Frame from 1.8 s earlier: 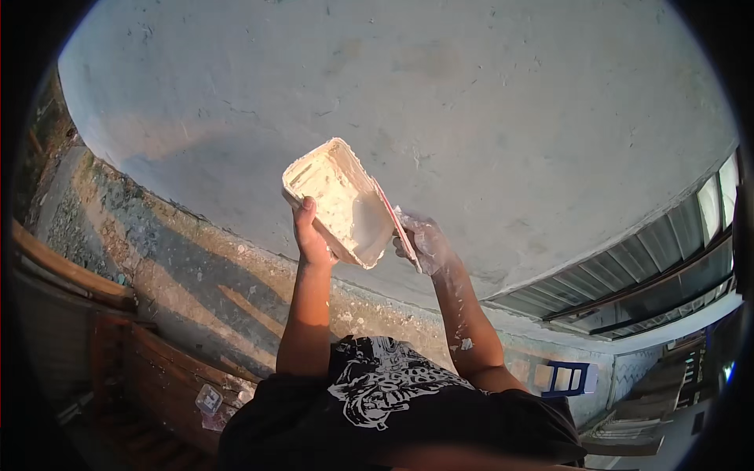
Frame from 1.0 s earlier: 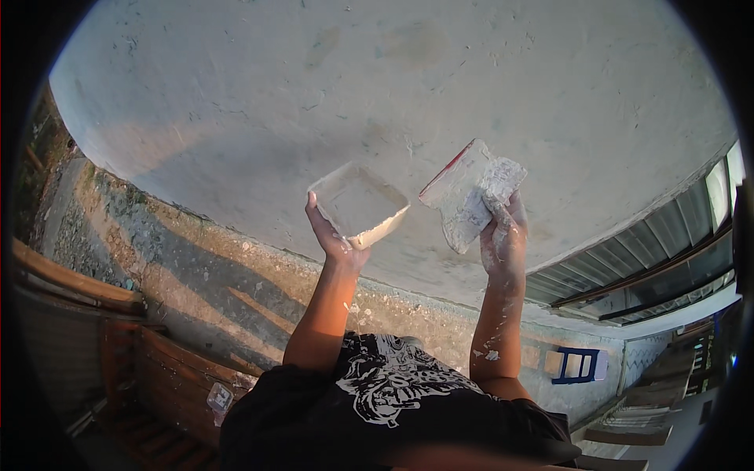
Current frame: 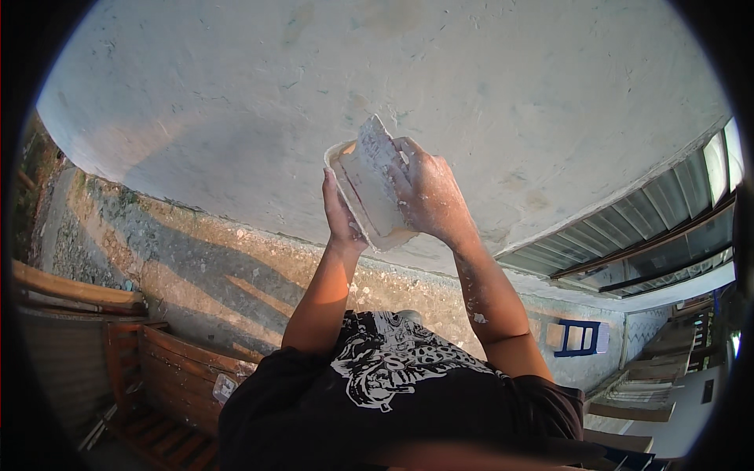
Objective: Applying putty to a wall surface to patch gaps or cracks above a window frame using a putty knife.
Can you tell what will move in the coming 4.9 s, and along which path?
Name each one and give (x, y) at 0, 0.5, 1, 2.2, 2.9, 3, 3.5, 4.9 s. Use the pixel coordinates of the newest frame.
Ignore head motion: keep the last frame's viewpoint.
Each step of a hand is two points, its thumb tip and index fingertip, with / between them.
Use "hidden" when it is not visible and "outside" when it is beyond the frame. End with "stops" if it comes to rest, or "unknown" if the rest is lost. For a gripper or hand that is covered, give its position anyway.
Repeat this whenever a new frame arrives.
plastic putty tub: (357, 203) (356, 196) (430, 73) outside outside outside outside outside
wide putty scraper: (377, 177) (381, 176) (594, 31) hidden hidden hidden hidden hidden
left hand: (324, 168)/(364, 151) (325, 160)/(370, 142) (373, 7)/(413, 5) outside outside outside outside unknown
right hand: (393, 169)/(398, 154) (399, 160)/(393, 146) (618, 46)/(607, 24) unknown

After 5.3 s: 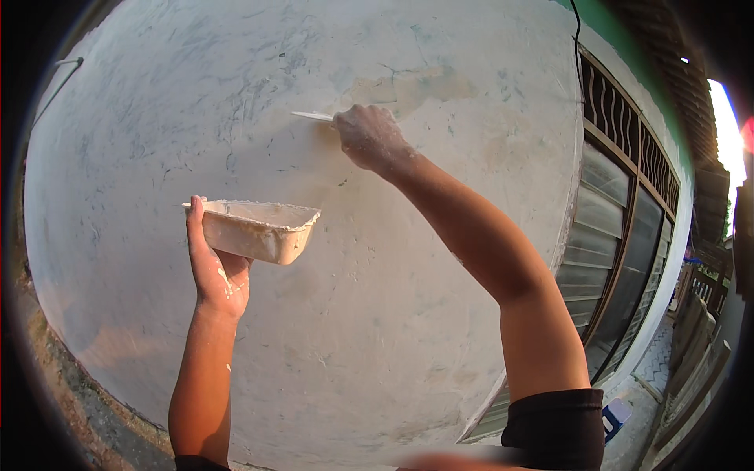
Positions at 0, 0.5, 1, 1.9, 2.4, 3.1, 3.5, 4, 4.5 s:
plastic putty tub: (257, 230) (246, 237) (255, 228) (221, 216) (273, 165) (280, 159) (297, 162) (340, 165) (337, 169)
wide putty scraper: (336, 118) (298, 140) (387, 131) (321, 114) (411, 39) (403, 25) (484, 50) (534, 81) (507, 78)
left hand: (191, 197)/(216, 196) (183, 207)/(207, 207) (192, 200)/(216, 198) (159, 184)/(175, 187) (220, 118)/(235, 134) (233, 120)/(251, 134) (249, 121)/(268, 131) (299, 119)/(307, 133) (291, 121)/(298, 132)
right hand: (350, 132)/(351, 133) (314, 148)/(312, 146) (394, 146)/(387, 132) (335, 133)/(334, 132) (399, 50)/(397, 46) (400, 35)/(398, 38) (482, 54)/(480, 52) (532, 83)/(532, 83) (509, 85)/(505, 79)

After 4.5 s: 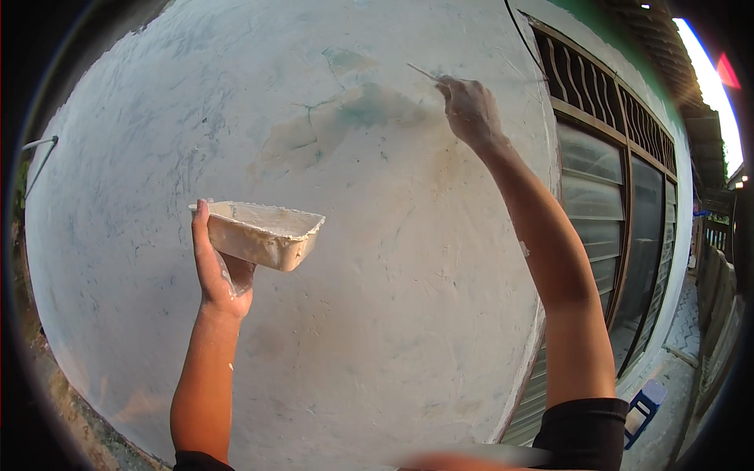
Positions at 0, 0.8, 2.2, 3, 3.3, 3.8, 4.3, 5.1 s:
plastic putty tub: (262, 233) (253, 259) (158, 407) (199, 434) (217, 442) (207, 434) (242, 444) (218, 446)
wide putty scraper: (439, 80) (386, 108) (222, 401) (241, 435) (251, 426) (280, 417) (257, 421) (219, 431)
left hand: (197, 202)/(225, 202) (193, 223)/(215, 225) (126, 394)/(140, 381) (177, 429)/(186, 410) (190, 434)/(206, 419) (175, 425)/(196, 411) (211, 434)/(234, 425) (191, 429)/(218, 421)
right hand: (441, 87)/(438, 82) (397, 130)/(391, 123) (216, 390)/(214, 386) (238, 428)/(235, 426) (251, 421)/(254, 419) (285, 414)/(293, 404) (260, 418)/(271, 405) (223, 434)/(228, 417)

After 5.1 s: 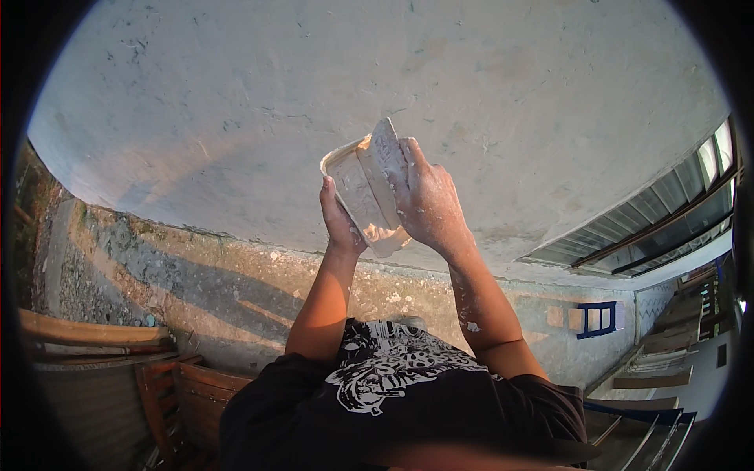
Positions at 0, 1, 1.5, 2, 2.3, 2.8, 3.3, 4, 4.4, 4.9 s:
plastic putty tub: (358, 198) (353, 213) (348, 196) (270, 92) (145, 42) hidden hidden hidden hidden hidden
wide putty scraper: (384, 174) (422, 175) (456, 173) (445, 3) outside hidden hidden hidden hidden hidden
left hand: (321, 176)/(357, 158) (294, 204)/(323, 174) (291, 191)/(326, 160) (201, 59)/(239, 31) (97, 40)/(130, 18) unknown
right hand: (397, 179)/(405, 152) (437, 164)/(438, 145) (475, 167)/(471, 135) (465, 23)/outside outside unknown

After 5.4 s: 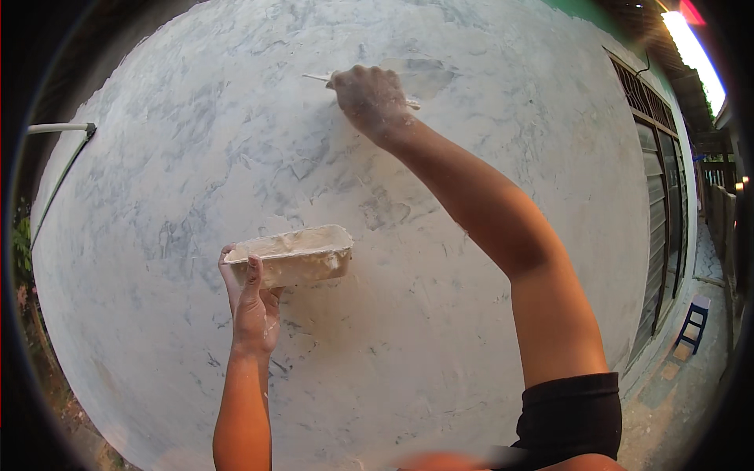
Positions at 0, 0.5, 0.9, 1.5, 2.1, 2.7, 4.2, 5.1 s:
plastic putty tub: (291, 258) (308, 259) (330, 260) (298, 279) (212, 307) (211, 326) (299, 341) (331, 351)
wide putty scraper: (359, 86) (324, 115) (483, 65) (400, 74) (312, 216) (285, 238) (466, 169) (404, 257)
left hand: (249, 257)/(237, 241) (266, 264)/(256, 251) (289, 263)/(276, 249) (256, 284)/(242, 269) (161, 315)/(169, 298) (166, 326)/(182, 307) (242, 337)/(261, 311) (275, 357)/(292, 335)
right hand: (340, 87)/(342, 91) (312, 111)/(317, 114) (461, 56)/(463, 60) (372, 77)/(378, 77) (296, 230)/(290, 218) (292, 236)/(293, 232) (454, 187)/(455, 167) (409, 253)/(397, 241)

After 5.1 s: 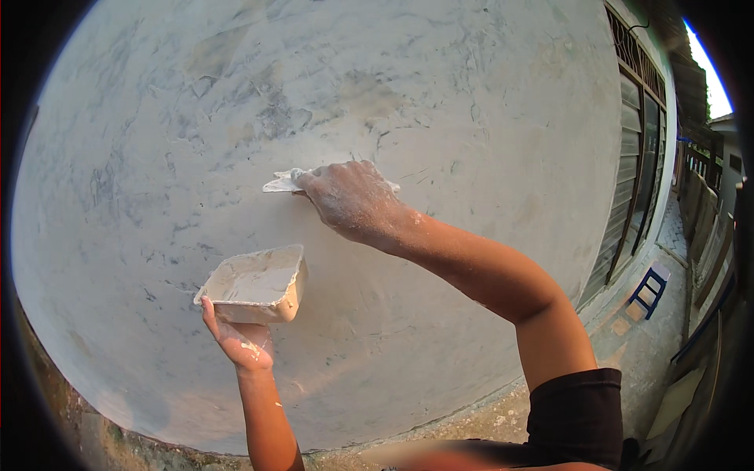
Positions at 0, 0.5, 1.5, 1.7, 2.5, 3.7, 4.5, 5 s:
plastic putty tub: (253, 286) (229, 288) (281, 300) (307, 288) (304, 255) (552, 265) (619, 263) (666, 262)
wide putty scraper: (318, 179) (292, 159) (383, 195) (425, 201) (340, 141) (613, 267) (654, 272) (679, 242)
left hand: (199, 302)/(217, 274) (176, 305)/(195, 277) (222, 294)/(253, 276) (246, 281)/(281, 265) (241, 251)/(277, 228) (527, 241)/(541, 242) (610, 243)/(618, 249) (659, 237)/(668, 249)
right hand: (323, 175)/(311, 162) (286, 177)/(272, 157) (386, 174)/(383, 181) (447, 167)/(435, 169) (352, 145)/(344, 134) (624, 264)/(620, 260) (657, 267)/(660, 262) (682, 247)/(682, 236)

